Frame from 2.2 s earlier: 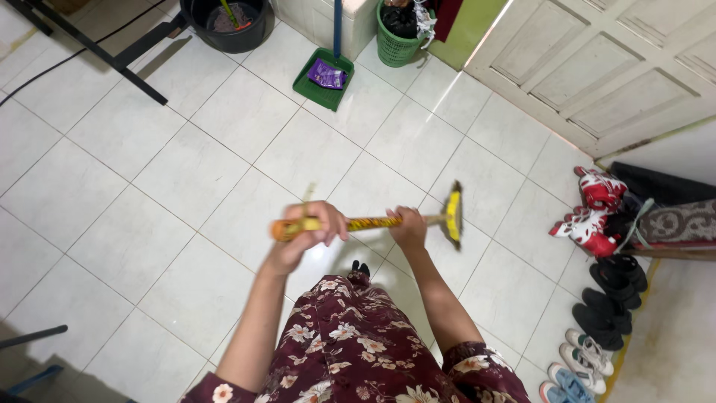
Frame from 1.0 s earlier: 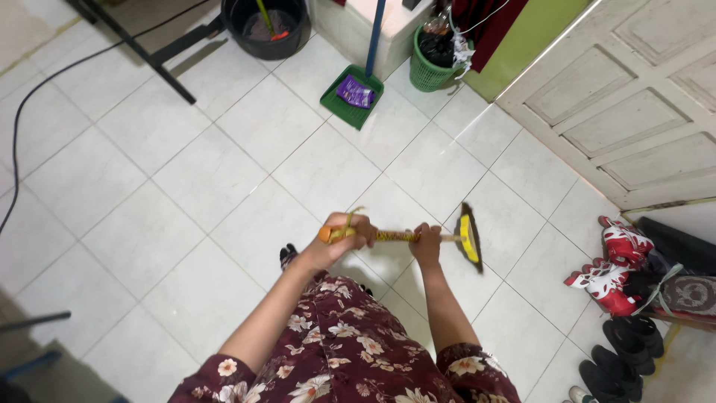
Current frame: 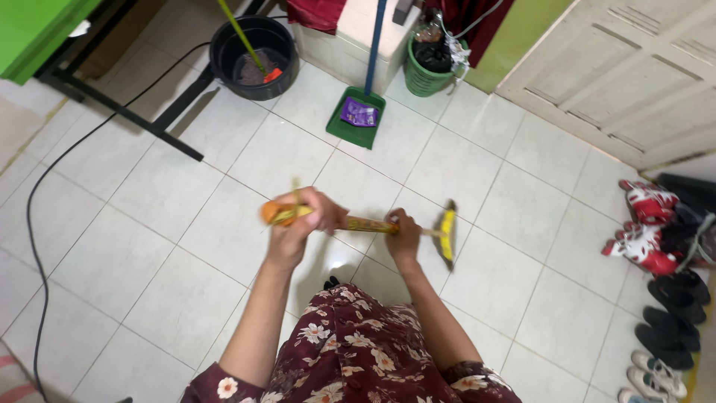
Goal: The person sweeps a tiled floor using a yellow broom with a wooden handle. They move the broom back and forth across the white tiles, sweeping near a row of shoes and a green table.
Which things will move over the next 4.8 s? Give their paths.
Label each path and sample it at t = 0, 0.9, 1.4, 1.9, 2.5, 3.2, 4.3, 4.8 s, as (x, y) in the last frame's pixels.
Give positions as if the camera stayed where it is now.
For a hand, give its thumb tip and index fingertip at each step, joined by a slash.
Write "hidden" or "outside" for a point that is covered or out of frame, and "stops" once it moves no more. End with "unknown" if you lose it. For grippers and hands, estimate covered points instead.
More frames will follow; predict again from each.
yellow broom with patterned wooden handle: (378, 226) (355, 204) (428, 243) (486, 209) (516, 214) (519, 172) (564, 132) (584, 82)
left hand: (317, 216)/(316, 229) (257, 194)/(258, 218) (405, 234)/(392, 248) (504, 214)/(480, 235) (557, 195)/(530, 206) (537, 147)/(517, 159) (594, 109)/(576, 123) (698, 18)/(660, 53)
right hand: (390, 222)/(391, 220) (361, 202)/(372, 210) (432, 245)/(431, 241) (462, 202)/(468, 209) (495, 221)/(489, 217) (500, 188)/(502, 183) (534, 147)/(541, 145) (523, 112)/(529, 117)

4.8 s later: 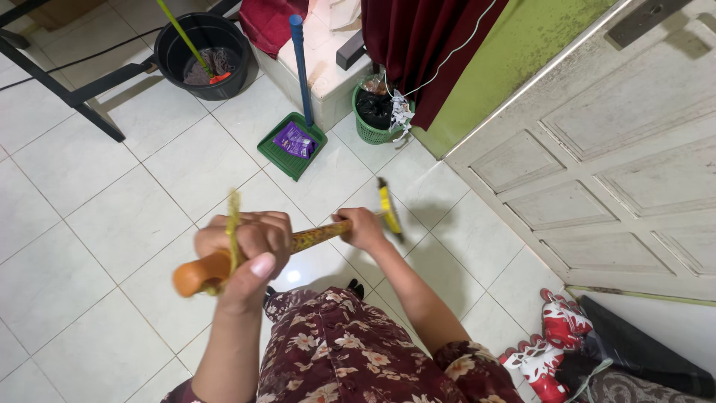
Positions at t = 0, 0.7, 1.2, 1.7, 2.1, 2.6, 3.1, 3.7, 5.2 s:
yellow broom with patterned wooden handle: (331, 231) (340, 233) (300, 216) (188, 251) (224, 228) (158, 252) (266, 240) (286, 280) (484, 323)
left hand: (272, 256)/(255, 273) (317, 253)/(290, 265) (224, 244)/(217, 260) (45, 284)/(44, 301) (101, 257)/(99, 273) outside (166, 250)/(151, 262) (184, 336)/(169, 334) (521, 349)/(489, 342)
right hand: (334, 222)/(340, 228) (339, 230)/(342, 230) (316, 207)/(324, 210) (236, 245)/(226, 240) (259, 217)/(269, 221) (215, 248)/(210, 244) (297, 231)/(303, 236) (304, 258)/(311, 265) (461, 300)/(465, 309)

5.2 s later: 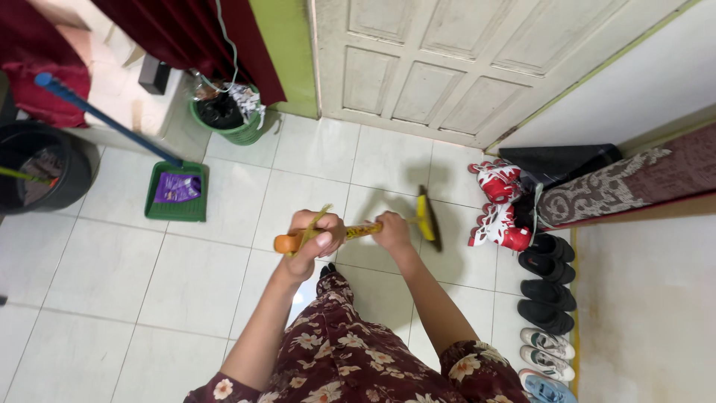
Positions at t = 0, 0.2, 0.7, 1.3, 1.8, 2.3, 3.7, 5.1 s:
yellow broom with patterned wooden handle: (365, 229) (345, 218) (371, 194) (341, 162) (410, 145) (375, 136) (248, 272) (152, 314)
left hand: (329, 236)/(321, 248) (321, 234)/(307, 235) (343, 196)/(325, 203) (333, 149)/(318, 165) (408, 132)/(395, 151) (403, 132)/(394, 155) (188, 344)/(189, 350) outside
right hand: (366, 223)/(375, 227) (337, 217)/(347, 221) (373, 194)/(383, 198) (337, 173)/(344, 177) (401, 154)/(409, 156) (359, 146)/(369, 148) (259, 251)/(276, 255) (183, 274)/(206, 273)

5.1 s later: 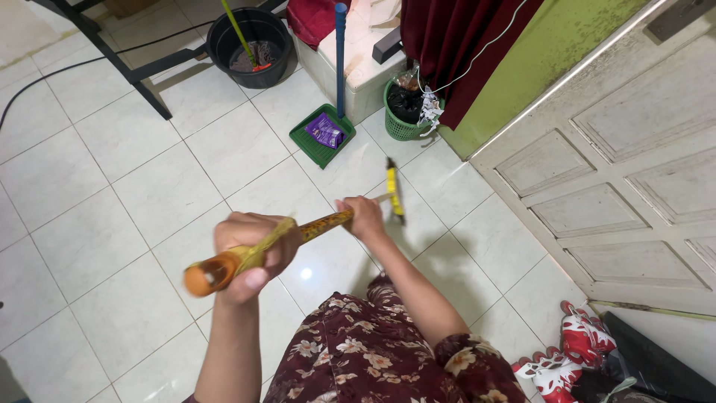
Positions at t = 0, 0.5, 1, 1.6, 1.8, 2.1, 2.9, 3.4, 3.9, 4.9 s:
yellow broom with patterned wooden handle: (331, 222) (403, 188) (438, 142) (408, 140) (423, 141) (388, 164) (340, 197) (287, 169) (404, 220) (438, 243)
left hand: (261, 274)/(260, 269) (392, 176)/(379, 193) (440, 123)/(423, 142) (399, 110)/(382, 135) (418, 135)/(399, 150) (382, 156)/(358, 167) (273, 192)/(265, 200) (172, 142)/(175, 163) (359, 207)/(352, 221) (410, 245)/(400, 257)
right hand: (337, 203)/(348, 216) (396, 196)/(398, 198) (424, 152)/(431, 158) (397, 156)/(405, 163) (413, 150)/(426, 154) (384, 172)/(392, 176) (361, 205)/(363, 198) (316, 190)/(316, 181) (415, 229)/(418, 222) (442, 243)/(446, 239)

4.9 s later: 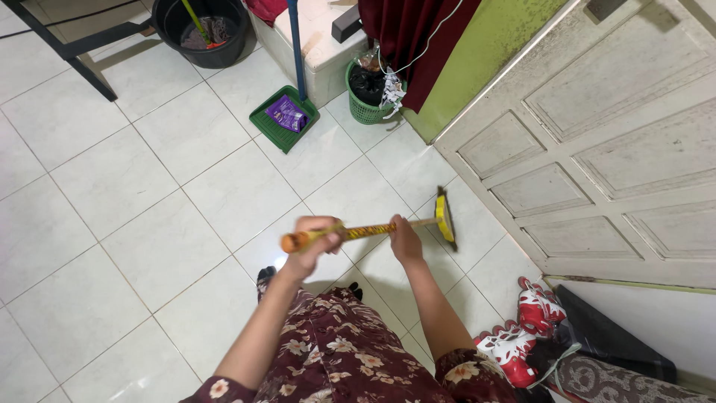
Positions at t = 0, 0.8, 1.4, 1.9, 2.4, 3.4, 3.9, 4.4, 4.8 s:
yellow broom with patterned wooden handle: (376, 229) (233, 203) (91, 229) (201, 233) (115, 226) (170, 323) (215, 330) (104, 310) (62, 288)
left hand: (334, 235)/(327, 247) (149, 239)/(143, 255) outside (68, 234)/(53, 246) outside outside (88, 341)/(89, 347) outside outside
right hand: (388, 229)/(391, 225) (278, 202)/(268, 191) (168, 230)/(161, 220) (251, 239)/(254, 229) (193, 232)/(189, 222) (226, 293)/(225, 285) (262, 319)/(266, 314) (179, 289)/(179, 283) (161, 274)/(162, 268)

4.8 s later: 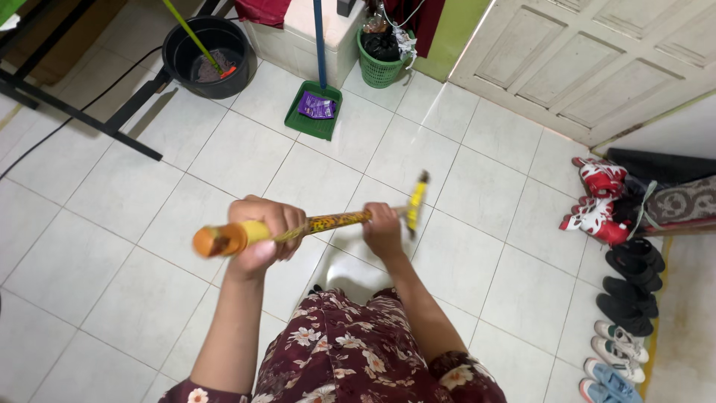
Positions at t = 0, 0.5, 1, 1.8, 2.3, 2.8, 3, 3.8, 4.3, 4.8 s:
yellow broom with patterned wooden handle: (349, 218) (371, 245) (385, 252) (521, 321) (561, 303) (603, 252) (615, 240) (674, 228) (670, 239) (696, 224)
left hand: (273, 245)/(274, 249) (334, 236)/(316, 248) (338, 259)/(314, 269) (595, 388)/(553, 387) (603, 312)/(566, 316) outside/(679, 265) outside/(685, 230) outside outside outside
right hand: (366, 218)/(366, 212) (382, 251)/(386, 245) (390, 250)/(394, 246) (486, 303)/(490, 295) (539, 300)/(543, 297) (541, 252)/(542, 249) (560, 247)/(565, 243) (616, 240)/(615, 238) (621, 246)/(620, 244) (636, 233)/(635, 232)

